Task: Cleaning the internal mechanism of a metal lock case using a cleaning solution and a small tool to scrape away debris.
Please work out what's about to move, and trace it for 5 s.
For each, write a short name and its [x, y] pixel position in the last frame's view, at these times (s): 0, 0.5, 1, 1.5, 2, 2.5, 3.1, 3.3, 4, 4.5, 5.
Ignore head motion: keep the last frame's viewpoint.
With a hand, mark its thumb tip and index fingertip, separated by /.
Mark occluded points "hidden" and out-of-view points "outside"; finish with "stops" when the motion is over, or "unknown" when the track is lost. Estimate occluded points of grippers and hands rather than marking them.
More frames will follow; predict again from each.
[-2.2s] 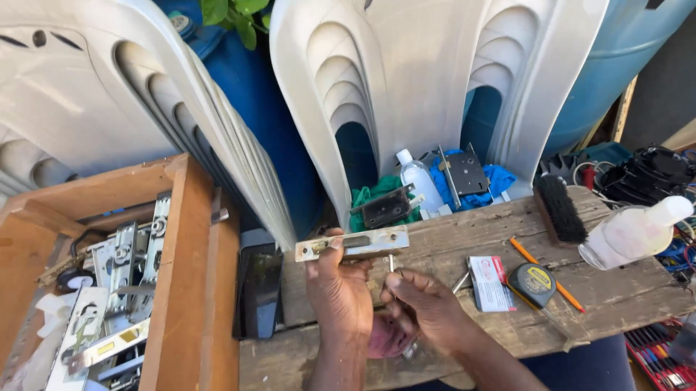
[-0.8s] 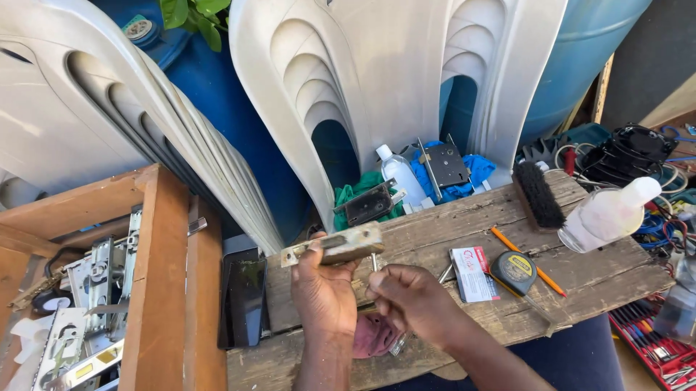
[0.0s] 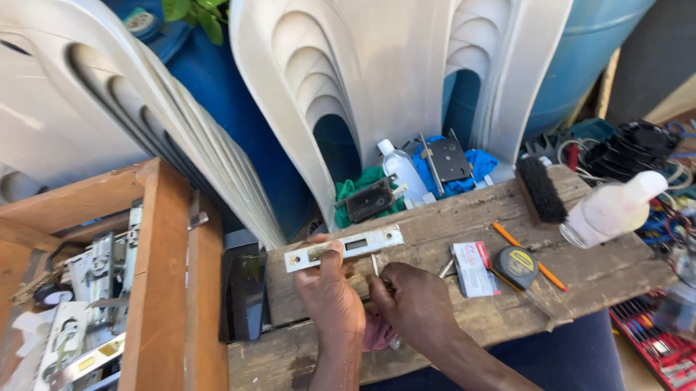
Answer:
rusty metal lock case: [348, 256] [346, 258] [348, 260] [352, 253] [351, 262] [348, 264] [350, 265] [339, 270] [363, 257] [366, 262] [363, 267]
silver lock faceplate strip: [344, 248] [340, 248] [338, 249] [341, 241] [342, 250] [342, 254] [345, 256] [336, 261] [336, 269] [337, 271] [337, 278]
small metal key: [375, 267] [376, 266] [379, 270] [383, 265] [376, 271] [373, 274] [372, 277] [368, 289] hidden hidden hidden
left hand: [335, 249]/[322, 245] [333, 250]/[324, 243] [329, 250]/[327, 244] [324, 248]/[334, 235] [330, 245]/[321, 263] [333, 248]/[323, 244] [338, 254]/[324, 245] [328, 258]/[314, 253] [326, 263]/[360, 238] [333, 266]/[364, 236] [324, 261]/[354, 220]
right hand: [372, 284]/[395, 302] [376, 285]/[396, 301] [375, 281]/[394, 304] [388, 278]/[378, 296] [376, 279]/[387, 295] [370, 281]/[389, 300] [366, 290]/[381, 310] [382, 289]/[369, 279] [395, 285]/[386, 258] [397, 287]/[388, 261] [393, 288]/[384, 270]

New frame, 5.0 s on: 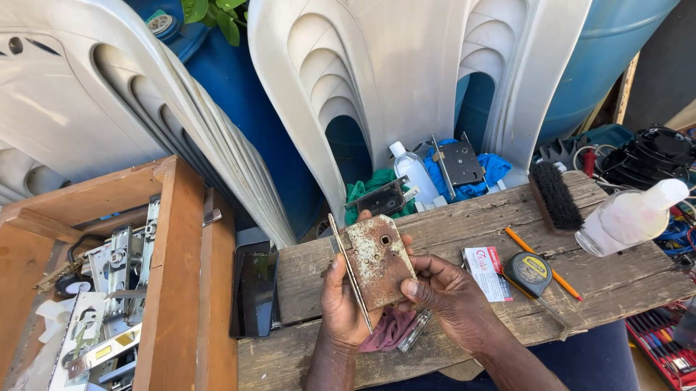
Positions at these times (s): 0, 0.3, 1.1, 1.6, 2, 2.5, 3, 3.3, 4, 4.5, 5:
rusty metal lock case: [376, 263] [373, 277] [382, 266] [380, 272] [386, 269] [377, 267] stops
silver lock faceplate strip: [350, 274] [353, 291] [361, 282] [354, 283] [363, 281] [361, 278] stops
large clear bottle with white cap: [626, 220] [626, 220] [626, 220] [634, 220] [574, 223] [455, 270] [436, 265] [432, 262] [434, 257] [441, 253] [442, 257]
left hand: [338, 256]/[368, 216] [342, 277]/[389, 232] [366, 267]/[398, 232] [320, 254]/[400, 235] [348, 244]/[403, 233] [336, 238]/[393, 229] [330, 237]/[387, 223] [330, 236]/[391, 226] [331, 237]/[390, 227] stops
right hand: [406, 286]/[396, 267] [407, 292]/[392, 276] [445, 287]/[446, 264] [588, 234]/[622, 240] [578, 251]/[583, 215] [465, 274]/[462, 245] [442, 253]/[439, 238] [439, 248]/[439, 232] [438, 243]/[435, 225] [448, 237]/[443, 222] [450, 242]/[447, 222]

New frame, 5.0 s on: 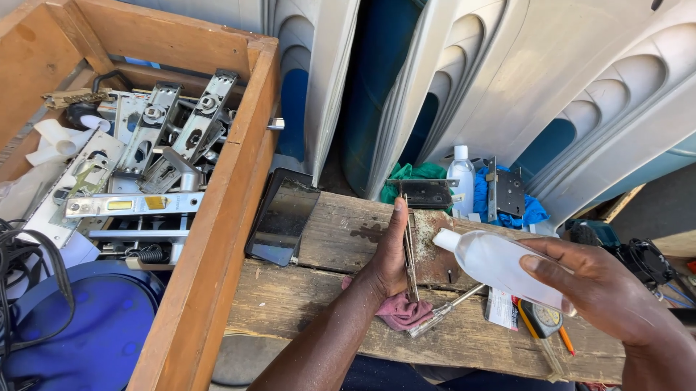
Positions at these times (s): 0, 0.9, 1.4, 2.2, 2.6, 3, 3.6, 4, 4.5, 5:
large clear bottle with white cap: [505, 268] [529, 267] [523, 275] [509, 276] [505, 278] [497, 275] [499, 270] [488, 266] [489, 256] [486, 244]
left hand: [396, 202]/[451, 215] [391, 204]/[460, 224] [394, 204]/[469, 226] [394, 205]/[454, 218] [395, 204]/[455, 217] [395, 203]/[453, 218] [397, 204]/[452, 217] [397, 202]/[458, 219] [394, 203]/[456, 214] [391, 200]/[457, 209]
right hand: [527, 258]/[515, 239] [564, 261]/[540, 241] [559, 270]/[535, 249] [538, 271]/[517, 255] [534, 272]/[514, 254] [521, 267]/[505, 250] [523, 260]/[503, 247] [515, 256]/[495, 246] [516, 246]/[499, 232] [507, 232]/[489, 230]

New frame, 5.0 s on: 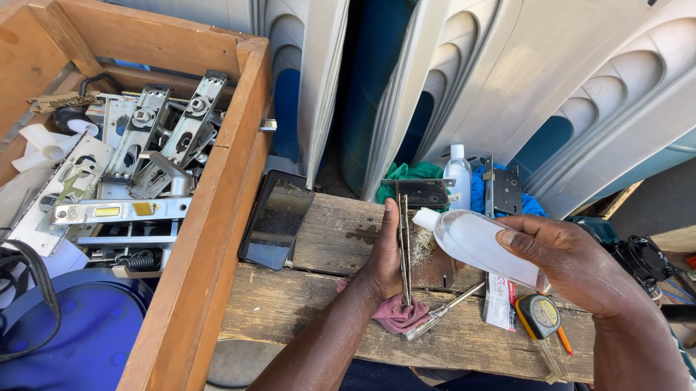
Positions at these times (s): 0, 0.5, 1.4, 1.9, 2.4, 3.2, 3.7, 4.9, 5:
silver lock faceplate strip: [402, 251] [402, 251] [405, 252] [407, 253] [406, 253] [408, 254] [409, 254] [421, 254] [420, 256]
large clear bottle with white cap: [483, 245] [480, 246] [483, 245] [483, 245] [488, 245] [494, 246] [492, 249] [604, 258] [595, 265]
left hand: [386, 202]/[454, 209] [388, 202]/[459, 215] [392, 203]/[457, 217] [397, 204]/[457, 219] [397, 204]/[463, 227] [401, 204]/[465, 238] [400, 205]/[465, 228] [403, 207]/[469, 235] [403, 207]/[469, 234]
right hand: [504, 234]/[487, 231] [503, 235]/[484, 230] [508, 233]/[490, 229] [508, 233]/[490, 229] [512, 233]/[494, 223] [518, 233]/[501, 223] [518, 238]/[497, 233] [587, 275]/[615, 254] [583, 279]/[607, 262]

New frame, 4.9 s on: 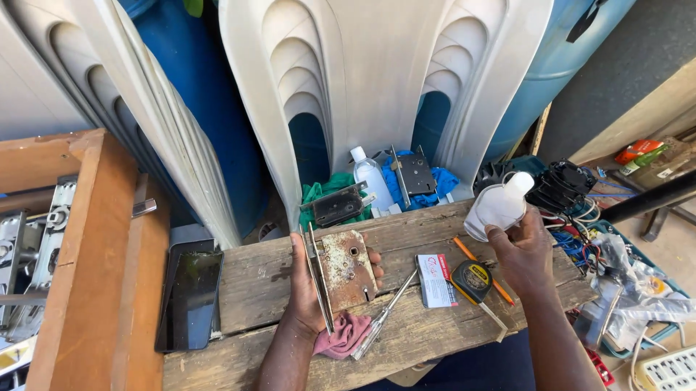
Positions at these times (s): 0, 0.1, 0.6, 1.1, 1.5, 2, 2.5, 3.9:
rusty metal lock case: [345, 270] [344, 274] [342, 272] [337, 267] [331, 264] stops
silver lock faceplate strip: [316, 279] [315, 282] [315, 281] [308, 280] [302, 274] [377, 246] [385, 292] [382, 294]
large clear bottle with white cap: [497, 209] [493, 218] [500, 228] [493, 228] stops
left hand: [291, 239]/[366, 238] [291, 238]/[365, 237] [289, 239]/[362, 239] [282, 240]/[354, 234] [268, 247]/[342, 230] [272, 248]/[336, 226] stops
right hand: [488, 230]/[505, 201] [487, 235]/[503, 210] [486, 233]/[524, 208] [318, 351]/[332, 336] [340, 321]/[341, 315] [407, 290]/[411, 293] [408, 320]/[412, 322] [485, 250]/[554, 228]

